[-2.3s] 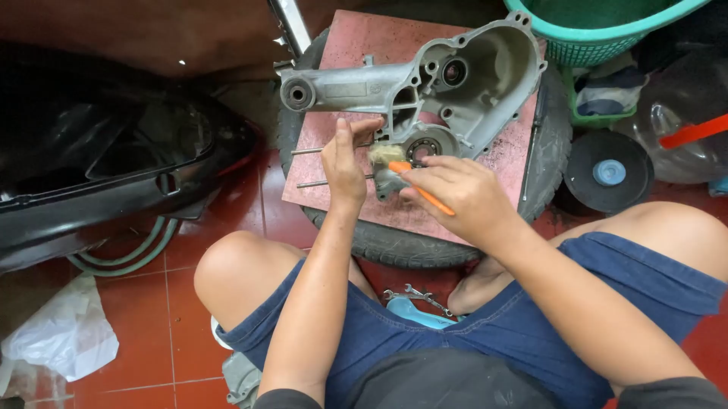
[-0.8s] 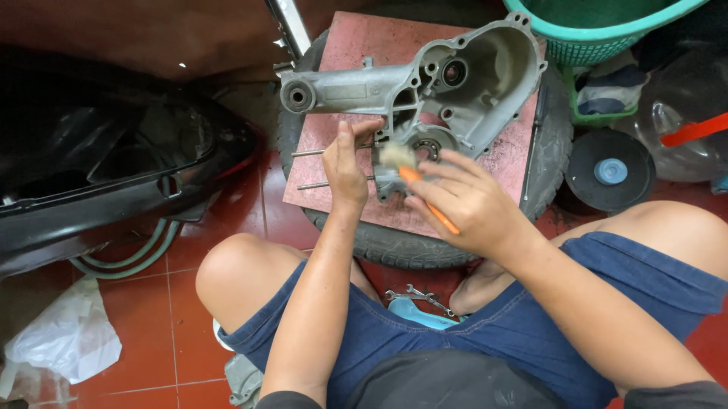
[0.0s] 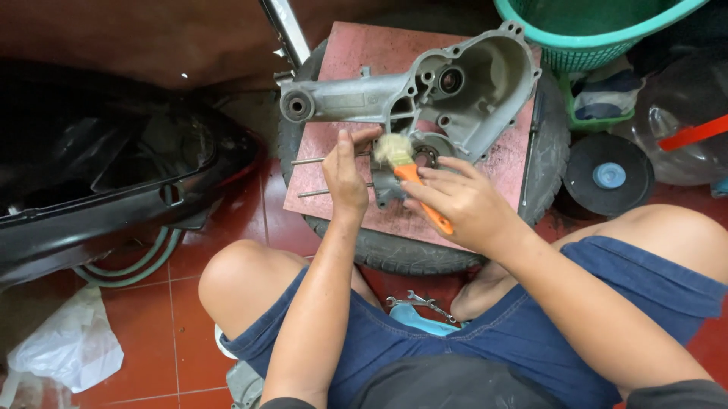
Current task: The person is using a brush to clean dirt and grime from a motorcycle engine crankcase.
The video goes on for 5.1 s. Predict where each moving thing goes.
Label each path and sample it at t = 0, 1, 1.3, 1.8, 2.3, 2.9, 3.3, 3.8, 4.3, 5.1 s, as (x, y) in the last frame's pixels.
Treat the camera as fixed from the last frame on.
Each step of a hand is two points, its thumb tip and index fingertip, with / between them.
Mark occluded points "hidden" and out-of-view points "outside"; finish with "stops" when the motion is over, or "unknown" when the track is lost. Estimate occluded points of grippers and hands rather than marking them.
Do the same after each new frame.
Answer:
orange-handled paintbrush: (413, 182) (414, 144) (432, 119) (417, 151) (452, 114) (432, 123) (431, 121) (471, 97) (475, 89) (458, 105)
left hand: (340, 135)/(378, 131) (353, 121)/(370, 113) (356, 119)/(373, 113) (375, 116)/(376, 113) (381, 119)/(380, 116) (370, 122)/(379, 115) (376, 123)/(378, 113) (384, 120)/(373, 107) (387, 116)/(373, 104) (392, 117)/(375, 99)
right hand: (407, 200)/(403, 188) (394, 156)/(392, 135) (420, 132)/(414, 112) (406, 164)/(396, 138) (433, 126)/(432, 116) (420, 138)/(419, 126) (421, 139)/(416, 125) (448, 89)/(445, 94) (463, 73)/(459, 82) (445, 121)/(442, 110)

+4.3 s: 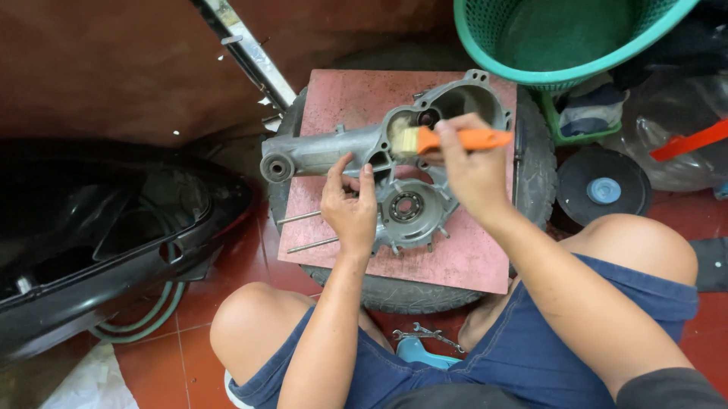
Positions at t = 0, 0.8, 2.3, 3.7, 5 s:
orange-handled paintbrush: (447, 140) (430, 161) (453, 138) (447, 162) (466, 159)
left hand: (367, 167)/(352, 157) (371, 167)/(353, 153) (376, 169)/(355, 154) (380, 176)/(360, 157) (382, 177)/(360, 157)
right hand: (433, 126)/(430, 134) (419, 177)/(415, 168) (447, 135)/(445, 134) (437, 172)/(432, 165) (455, 165)/(460, 160)

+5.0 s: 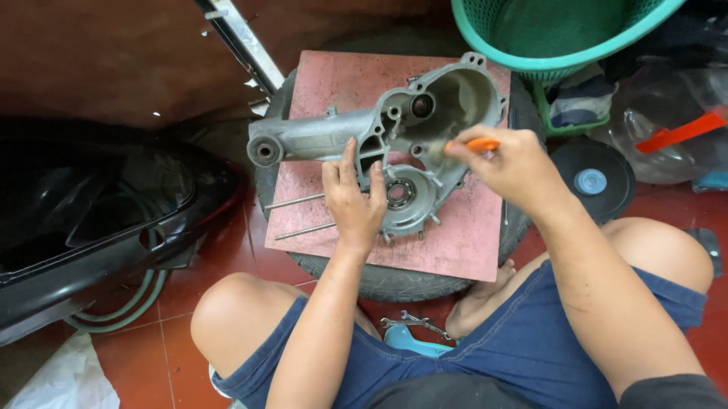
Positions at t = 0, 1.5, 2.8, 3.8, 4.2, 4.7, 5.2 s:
orange-handled paintbrush: (462, 147) (461, 162) (463, 162) (465, 163) (453, 162) (434, 172) (427, 186)
grey metal engine crankcase: (396, 139) (397, 140) (397, 140) (397, 140) (396, 139) (393, 142) (388, 152)
left hand: (375, 164)/(353, 142) (374, 163)/(352, 141) (371, 165)/(340, 144) (368, 172)/(327, 142) (366, 174)/(328, 141) (354, 174)/(320, 136) (345, 178)/(318, 134)
right hand: (451, 152)/(456, 147) (448, 154)/(455, 161) (452, 156)/(459, 162) (458, 152)/(461, 164) (429, 161)/(425, 169) (409, 180)/(407, 185) (404, 187)/(396, 189)

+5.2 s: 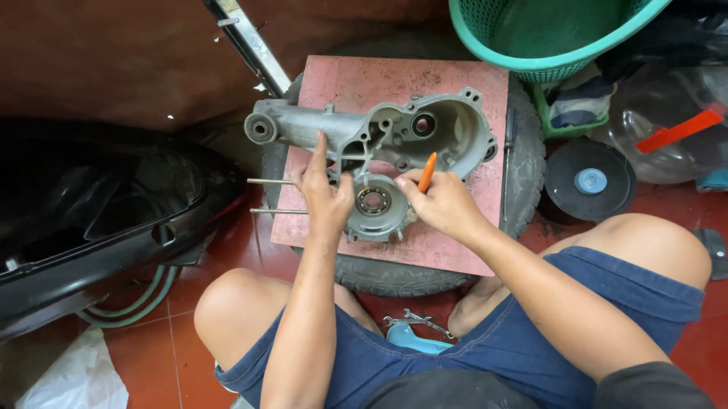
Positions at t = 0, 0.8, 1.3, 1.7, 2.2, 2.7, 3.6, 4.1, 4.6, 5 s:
orange-handled paintbrush: (424, 180) (463, 187) (466, 181) (459, 207) (455, 177) (447, 187) (455, 198) (448, 216) (457, 204) (465, 192)
grey metal engine crankcase: (387, 148) (416, 154) stops
left hand: (346, 174)/(320, 131) (376, 167)/(369, 115) (425, 191)/(364, 152) (412, 172)/(376, 141) (401, 166)/(369, 134) (405, 167)/(370, 137) stops
right hand: (402, 180)/(394, 183) (448, 175)/(440, 176) (457, 186)/(450, 172) (446, 219)/(446, 207) (444, 187)/(449, 181) (425, 215)/(423, 206) (443, 206)/(442, 197) (430, 224)/(423, 217) (441, 224)/(433, 214) (446, 206)/(442, 198)

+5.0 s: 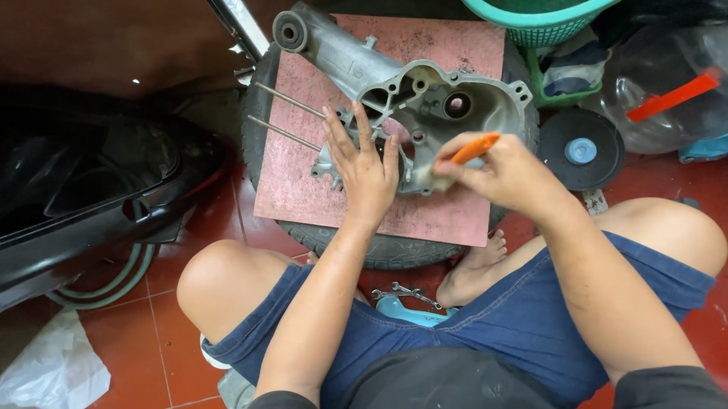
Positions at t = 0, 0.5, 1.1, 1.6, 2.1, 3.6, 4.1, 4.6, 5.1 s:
orange-handled paintbrush: (461, 158) (446, 165) (441, 167) (443, 169) (456, 156) (454, 159) (456, 159) (409, 130) (404, 115)
left hand: (397, 136)/(359, 102) (397, 135)/(358, 102) (397, 136)/(358, 102) (398, 137)/(359, 103) (396, 137)/(358, 103) (399, 151)/(358, 119) (336, 170)/(296, 172) (328, 160)/(309, 162) (312, 140)/(293, 140)
right hand: (440, 172)/(436, 164) (434, 171)/(430, 159) (424, 180)/(420, 172) (431, 183)/(436, 175) (450, 159)/(449, 151) (453, 169)/(457, 159) (443, 161)/(444, 150) (396, 145)/(395, 140) (385, 131)/(383, 115)

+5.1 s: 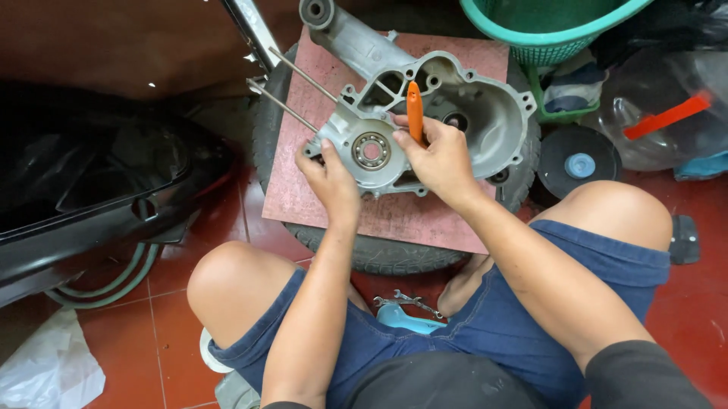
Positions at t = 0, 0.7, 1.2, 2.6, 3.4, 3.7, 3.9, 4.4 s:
orange-handled paintbrush: (416, 120) (421, 123) (405, 143) (393, 108) (377, 103) (387, 121) (352, 126) (344, 125)
grey metal engine crankcase: (409, 110) (393, 110) (381, 126) (393, 98) (376, 87) (372, 86) (366, 85) (365, 82)
left hand: (326, 142)/(307, 142) (311, 78)/(280, 72) (387, 51)/(368, 31) (412, 42)/outside (296, 59)/(290, 33) (295, 56)/(291, 28) (294, 57)/(289, 24) (287, 53)/(289, 29)
right hand: (398, 135)/(396, 120) (389, 127)/(391, 110) (386, 134)/(384, 121) (377, 121)/(377, 103) (359, 103)/(350, 96) (368, 125)/(364, 119) (344, 139)/(332, 110) (335, 132)/(333, 111)

